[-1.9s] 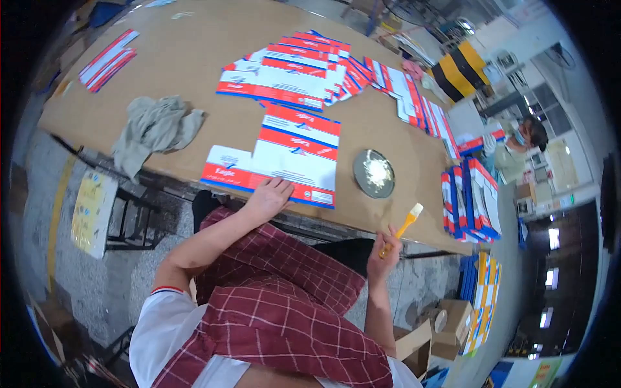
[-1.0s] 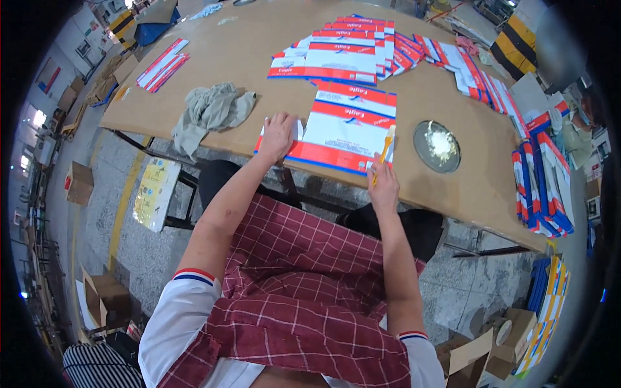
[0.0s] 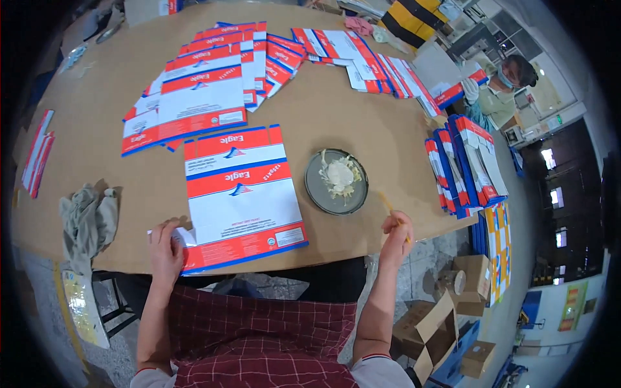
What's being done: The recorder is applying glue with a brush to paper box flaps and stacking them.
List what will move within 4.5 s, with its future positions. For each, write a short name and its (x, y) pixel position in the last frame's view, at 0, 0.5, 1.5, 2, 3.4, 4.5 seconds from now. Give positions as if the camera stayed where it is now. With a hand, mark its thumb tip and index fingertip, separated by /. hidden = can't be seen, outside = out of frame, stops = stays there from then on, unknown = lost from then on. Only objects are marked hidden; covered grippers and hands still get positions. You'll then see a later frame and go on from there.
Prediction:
yellow glue brush: (393, 212) (362, 207) (377, 199) (389, 204) (212, 232) (207, 238)
left hand: (174, 243)/(176, 226) (170, 251)/(172, 239) (170, 250)/(173, 238) (170, 248)/(171, 241) (181, 257)/(178, 253) (181, 256)/(178, 254)
right hand: (399, 224)/(392, 216) (359, 205)/(356, 208) (392, 200)/(383, 199) (410, 211)/(400, 206) (210, 216)/(218, 232) (198, 228)/(213, 241)

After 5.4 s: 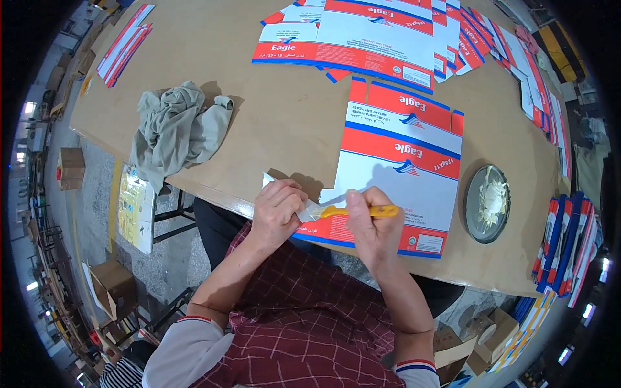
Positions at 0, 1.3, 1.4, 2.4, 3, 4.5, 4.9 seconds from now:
yellow glue brush: (349, 211) (379, 207) (379, 206) (379, 207) (395, 209) (399, 226) (393, 203)
flat Eagle carton: (394, 178) (416, 176) (415, 175) (413, 176) (425, 191) (509, 212) (509, 212)
flat Eagle carton: (373, 31) (373, 31) (373, 31) (373, 31) (373, 31) (381, 166) (386, 169)
left hand: (296, 207)/(296, 207) (290, 206)/(291, 210) (290, 205)/(291, 210) (290, 206)/(292, 211) (290, 197)/(300, 189) (302, 245)/(317, 221) (303, 199)/(310, 171)
right hand: (349, 194)/(356, 217) (413, 198)/(387, 204) (412, 200)/(385, 206) (404, 197)/(378, 204) (436, 200)/(418, 204) (448, 229)/(426, 228) (420, 200)/(409, 205)

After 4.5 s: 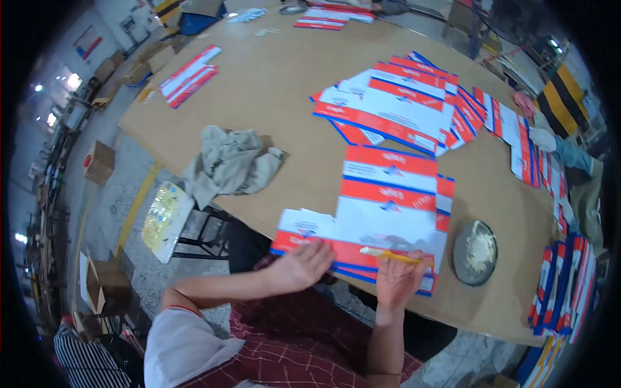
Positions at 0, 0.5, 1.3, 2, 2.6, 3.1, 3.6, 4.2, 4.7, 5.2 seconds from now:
yellow glue brush: (394, 256) (393, 249) (394, 247) (366, 256) (360, 253) (352, 250) (354, 247) (362, 241) (376, 244) (386, 240)
left hand: (317, 271)/(332, 252) (322, 239)/(331, 218) (320, 234)/(329, 218) (304, 238)/(307, 241) (306, 238)/(307, 241) (305, 237)/(307, 242) (306, 239)/(309, 242) (310, 237)/(313, 240) (306, 237)/(309, 240) (311, 235)/(313, 238)
right hand: (432, 260)/(414, 256) (415, 247)/(405, 249) (417, 248)/(404, 245) (379, 253)/(371, 259) (364, 249)/(361, 257) (355, 245)/(354, 254) (354, 240)/(355, 251) (372, 232)/(367, 244) (399, 237)/(382, 241) (404, 238)/(393, 238)

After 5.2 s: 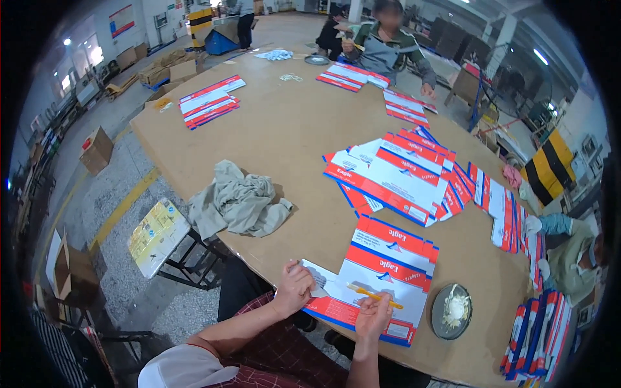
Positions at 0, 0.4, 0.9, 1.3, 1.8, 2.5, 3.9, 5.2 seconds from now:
yellow glue brush: (375, 296) (382, 296) (384, 294) (384, 293) (380, 295) (359, 299) (366, 298) (385, 293)
flat Eagle carton: (380, 283) (373, 285) (370, 289) (370, 289) (374, 282) (388, 273) (389, 276) (392, 287)
left hand: (306, 284)/(309, 287) (317, 283)/(317, 284) (321, 282)/(321, 283) (320, 281)/(322, 282) (311, 285)/(314, 285) (296, 288)/(300, 292) (296, 285)/(300, 290) (334, 245)/(340, 225)
right hand: (391, 295)/(381, 294) (397, 293)/(389, 296) (402, 293)/(391, 294) (402, 292)/(392, 293) (395, 293)/(389, 295) (366, 294)/(356, 302) (376, 293)/(366, 299) (401, 293)/(393, 291)

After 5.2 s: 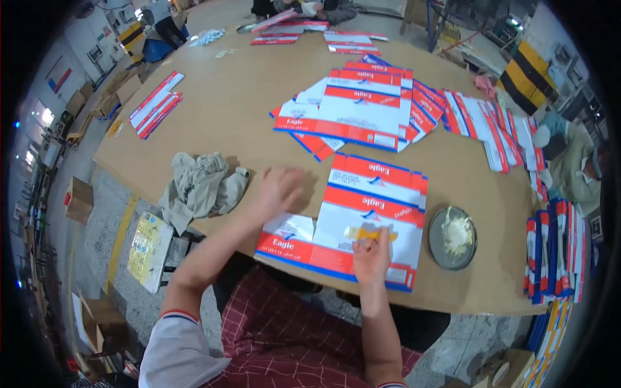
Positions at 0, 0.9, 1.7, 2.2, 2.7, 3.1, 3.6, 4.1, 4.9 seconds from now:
yellow glue brush: (371, 234) (390, 279) (361, 247) (354, 246) (347, 234) (342, 239) (344, 232) (345, 238) (347, 238)
flat Eagle carton: (357, 110) (345, 171) (362, 223) stops
left hand: (303, 198)/(303, 176) (287, 219)/(301, 197) (291, 239)/(299, 218) (285, 238)/(294, 229) (287, 244)/(295, 240) stops
right hand: (388, 230)/(379, 229) (409, 261)/(399, 263) (381, 242)/(370, 243) (360, 245)/(360, 242) (347, 231)/(347, 234) (342, 236)/(343, 237) (342, 229)/(342, 232) (342, 233)/(343, 236) (341, 235)/(341, 238)

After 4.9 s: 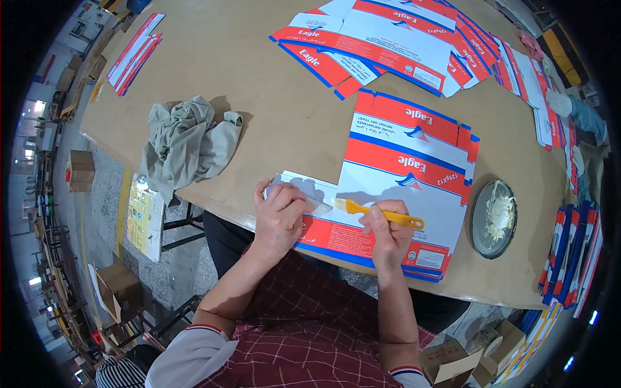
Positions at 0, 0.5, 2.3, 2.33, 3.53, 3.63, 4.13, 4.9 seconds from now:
yellow glue brush: (377, 213) (396, 204) (418, 207) (422, 215) (393, 228) (394, 228) (394, 229) (363, 244)
flat Eagle carton: (396, 37) (396, 37) (378, 11) (377, 13) (403, 199) stops
left hand: (293, 212)/(308, 208) (295, 211)/(309, 207) (330, 48)/(327, 36) (333, 44)/(332, 31) (302, 207)/(319, 189) (303, 207)/(321, 189) (305, 205)/(321, 187) (294, 212)/(292, 224)
right hand: (370, 209)/(369, 211) (409, 201)/(403, 202) (436, 211)/(430, 208) (441, 218)/(435, 215) (410, 229)/(397, 227) (411, 229)/(398, 227) (413, 229)/(400, 229) (358, 242)/(364, 242)

